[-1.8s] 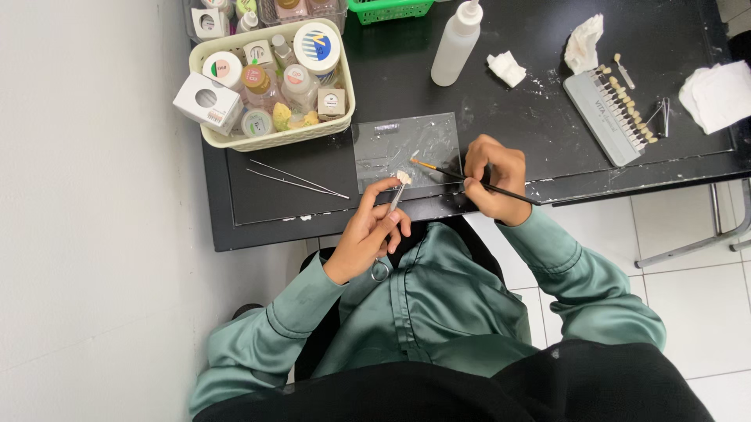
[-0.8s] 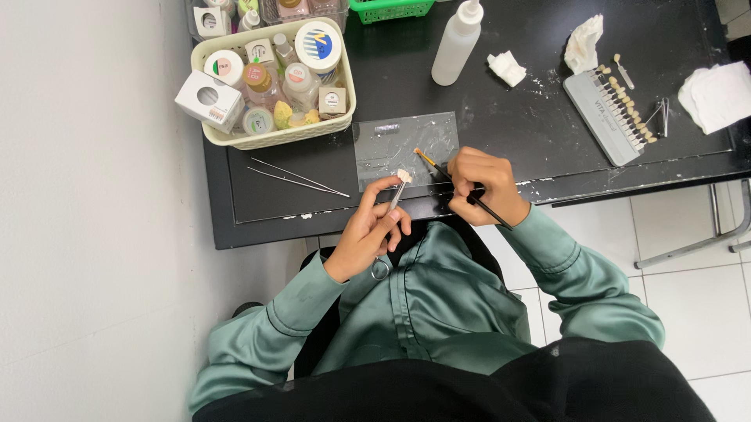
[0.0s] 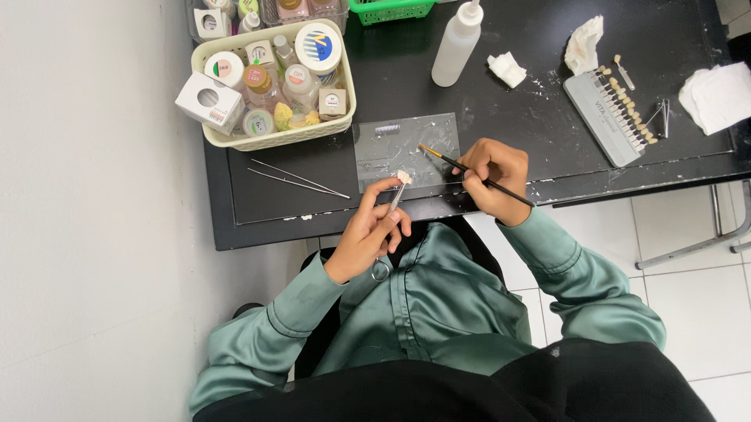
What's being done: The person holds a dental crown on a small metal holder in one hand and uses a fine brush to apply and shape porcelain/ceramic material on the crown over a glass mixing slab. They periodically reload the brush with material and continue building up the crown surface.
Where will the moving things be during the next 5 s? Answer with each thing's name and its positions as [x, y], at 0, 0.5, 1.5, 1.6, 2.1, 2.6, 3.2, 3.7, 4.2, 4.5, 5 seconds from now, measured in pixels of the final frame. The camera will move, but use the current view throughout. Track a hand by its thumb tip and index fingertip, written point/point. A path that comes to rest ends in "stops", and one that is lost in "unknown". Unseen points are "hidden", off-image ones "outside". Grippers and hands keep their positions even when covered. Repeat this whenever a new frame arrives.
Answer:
right hand: [469, 169]/[484, 177] [468, 171]/[485, 179] [461, 174]/[479, 179] [461, 173]/[479, 179] [468, 160]/[484, 166] [465, 169]/[482, 175] [457, 179]/[478, 184] [474, 161]/[490, 167] [470, 166]/[485, 172] [463, 173]/[482, 178] [465, 164]/[484, 170]

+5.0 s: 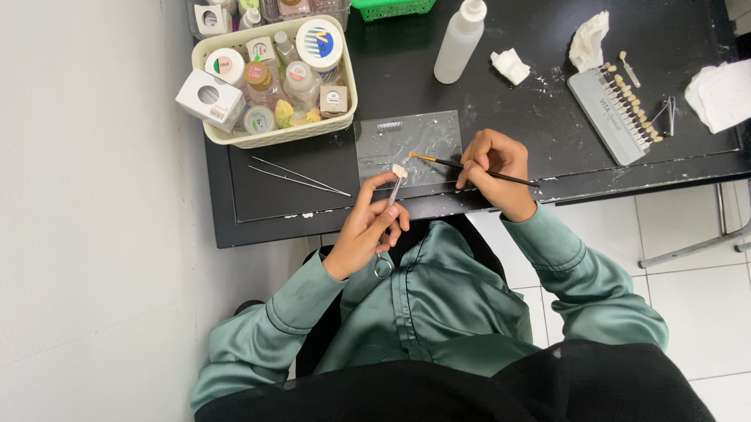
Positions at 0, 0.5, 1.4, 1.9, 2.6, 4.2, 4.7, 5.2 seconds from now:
fine black-handled brush: [475, 170] [472, 180] [456, 199] [459, 195] [465, 189] [455, 193] [473, 176] [475, 175]
right hand: [467, 162]/[486, 168] [468, 176]/[474, 172] [433, 188]/[446, 187] [435, 182]/[448, 182] [442, 177]/[454, 174] [434, 183]/[447, 180] [447, 172]/[461, 166] [457, 176]/[471, 167]

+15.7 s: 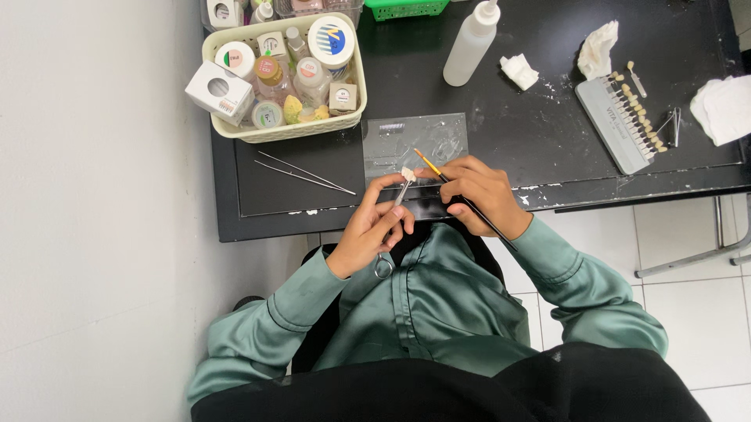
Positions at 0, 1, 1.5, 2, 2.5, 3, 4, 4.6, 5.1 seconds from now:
fine black-handled brush: [464, 198] [458, 203] [464, 200] [462, 201] [491, 171] [499, 177] [480, 195] [493, 164] [494, 162]
right hand: [445, 207]/[450, 198] [435, 215]/[445, 201] [440, 210]/[448, 198] [441, 211]/[448, 200] [491, 161]/[466, 168] [475, 163]/[490, 158] [460, 181]/[475, 180] [475, 151]/[488, 147] [478, 146]/[494, 148]

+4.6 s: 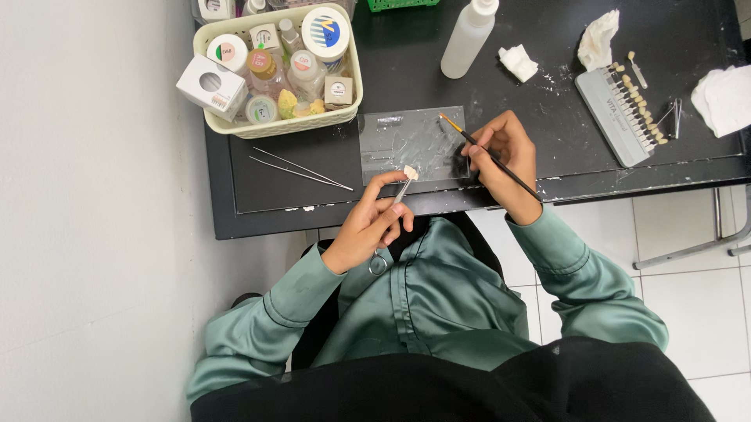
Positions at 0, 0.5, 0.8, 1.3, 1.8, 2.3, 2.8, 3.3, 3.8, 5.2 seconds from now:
fine black-handled brush: [492, 158] [493, 156] [491, 157] [489, 159] [492, 156] [488, 162] [484, 164] [465, 178] [457, 180] [457, 166]
metal forceps with dental crown: [393, 209] [394, 209] [394, 209] [394, 210] [395, 207] [393, 208] [394, 207] [399, 216] [406, 220] [406, 219]
left hand: [400, 206]/[407, 178] [400, 205]/[408, 177] [400, 206]/[407, 177] [399, 206]/[408, 178] [401, 206]/[408, 177] [400, 206]/[407, 178] [401, 205]/[408, 177] [407, 215]/[412, 186] [411, 217]/[419, 193] [413, 215]/[420, 189]
right hand: [473, 145]/[486, 141] [476, 140]/[492, 141] [473, 143]/[488, 145] [473, 143]/[487, 145] [475, 145]/[487, 147] [470, 151]/[483, 153] [464, 154]/[478, 157] [454, 172]/[467, 170] [446, 177]/[458, 174] [454, 164]/[467, 160]

